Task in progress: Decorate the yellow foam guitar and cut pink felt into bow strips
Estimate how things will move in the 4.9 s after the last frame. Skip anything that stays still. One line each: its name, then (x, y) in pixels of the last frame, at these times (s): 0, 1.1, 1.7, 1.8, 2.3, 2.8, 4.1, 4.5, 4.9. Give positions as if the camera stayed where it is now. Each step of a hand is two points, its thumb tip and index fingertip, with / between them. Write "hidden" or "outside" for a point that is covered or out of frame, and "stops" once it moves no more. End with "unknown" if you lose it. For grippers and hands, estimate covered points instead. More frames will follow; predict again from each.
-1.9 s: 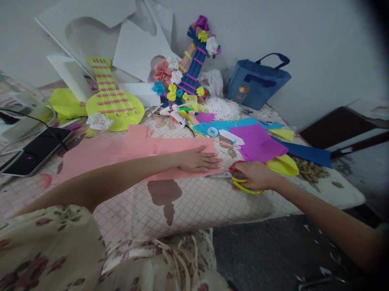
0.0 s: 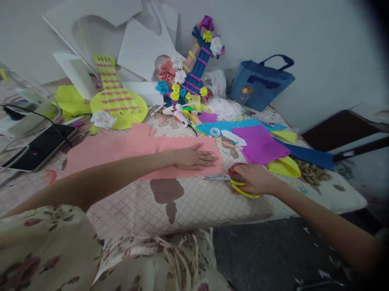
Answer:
scissors with red and yellow handles: (231, 179) (227, 180) (220, 178) (220, 179) (221, 178) (215, 179) (213, 178) stops
left hand: (204, 170)/(218, 166) (204, 170)/(217, 165) (204, 169)/(218, 165) (204, 170)/(218, 166) (204, 169)/(217, 164) (204, 170)/(218, 165) (185, 171)/(201, 166) stops
right hand: (235, 185)/(235, 176) (232, 186)/(231, 176) (227, 186)/(226, 176) (227, 186)/(227, 177) (228, 187)/(227, 176) (222, 187)/(221, 177) (221, 186)/(218, 175) stops

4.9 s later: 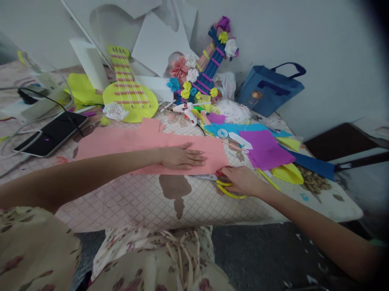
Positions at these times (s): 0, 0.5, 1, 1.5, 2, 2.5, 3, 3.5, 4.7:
scissors with red and yellow handles: (217, 179) (217, 178) (217, 177) (215, 178) (213, 177) (209, 177) (209, 178) (209, 178) (202, 178)
left hand: (191, 169)/(207, 165) (190, 164)/(204, 160) (186, 165)/(201, 159) unknown
right hand: (224, 186)/(223, 176) (223, 185)/(223, 176) (223, 183)/(223, 174) (222, 184)/(221, 174) (220, 184)/(219, 175) (217, 185)/(215, 174) (216, 185)/(217, 176) (216, 184)/(215, 175) (208, 185)/(208, 175)

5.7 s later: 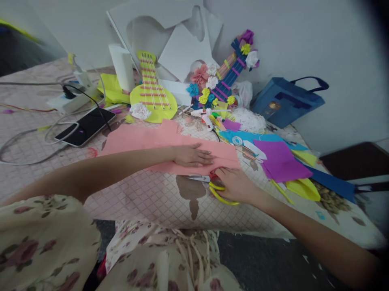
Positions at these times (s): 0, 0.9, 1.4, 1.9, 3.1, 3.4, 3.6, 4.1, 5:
scissors with red and yellow handles: (210, 181) (208, 181) (204, 179) (201, 180) (195, 179) (195, 180) (197, 181) (229, 180) (248, 181)
large pink felt sheet: (173, 150) (172, 148) (173, 148) (172, 149) (172, 151) (172, 151) (172, 151) (173, 151) (189, 159)
left hand: (202, 167)/(215, 164) (202, 161)/(217, 156) (184, 163)/(198, 160) (183, 164)/(198, 160) (184, 163)/(197, 160) (183, 164)/(197, 161) (183, 164)/(197, 161) (171, 161)/(182, 157) (166, 180)/(171, 182)
right hand: (216, 189)/(217, 178) (213, 188)/(215, 179) (207, 187)/(210, 176) (204, 188)/(208, 177) (197, 188)/(202, 177) (198, 189)/(203, 177) (200, 190)/(204, 180) (233, 183)/(231, 176) (253, 183)/(249, 176)

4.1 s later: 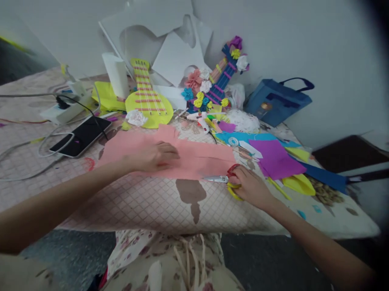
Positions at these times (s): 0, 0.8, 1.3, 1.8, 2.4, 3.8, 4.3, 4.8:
scissors with red and yellow handles: (229, 181) (246, 180) (247, 194) (236, 198) (235, 199) (237, 199) (228, 193) (222, 192)
large pink felt sheet: (171, 156) (188, 163) (194, 166) stops
left hand: (171, 166)/(180, 161) (167, 186)/(172, 187) (182, 190)/(186, 188) (196, 178)/(198, 176) (202, 190)/(203, 184) (201, 184)/(200, 186) (204, 185)/(202, 183) (191, 180)/(206, 180)
right hand: (232, 184)/(230, 177) (252, 182)/(248, 176) (250, 202)/(247, 188) (238, 207)/(240, 194) (240, 207)/(240, 196) (242, 206)/(241, 194) (234, 199)/(235, 190) (229, 199)/(227, 188)

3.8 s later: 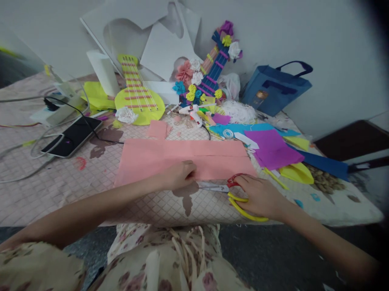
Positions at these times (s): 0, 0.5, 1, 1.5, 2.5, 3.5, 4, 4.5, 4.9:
scissors with red and yellow handles: (229, 191) (221, 186) (215, 185) (209, 185) (207, 184) (201, 184) (201, 186) (198, 186) (194, 186)
left hand: (193, 178)/(192, 179) (195, 178)/(193, 177) (181, 174)/(196, 173) (180, 178)/(198, 171) (178, 177)/(195, 172) stops
right hand: (234, 197)/(233, 186) (226, 191)/(227, 181) (221, 191)/(219, 180) (215, 191)/(214, 181) (213, 189)/(214, 180) (204, 192)/(207, 181) (206, 193)/(209, 182) (201, 194)/(204, 182) (196, 195)/(201, 182)

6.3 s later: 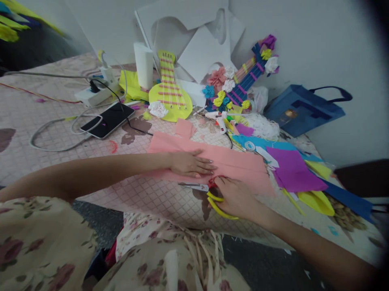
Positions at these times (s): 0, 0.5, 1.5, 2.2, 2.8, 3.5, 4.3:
scissors with red and yellow handles: (208, 190) (199, 187) (198, 187) (195, 187) (189, 185) (190, 184) (185, 183)
left hand: (202, 179)/(217, 176) (201, 179)/(217, 175) (167, 170)/(185, 166) (164, 170)/(182, 167) (163, 170)/(182, 167) (160, 166)/(178, 161) (160, 166)/(178, 162)
right hand: (211, 200)/(215, 187) (202, 195)/(208, 185) (200, 195)/(205, 185) (199, 194)/(202, 185) (192, 192)/(197, 183) (193, 191)/(197, 183) (188, 192)/(193, 182)

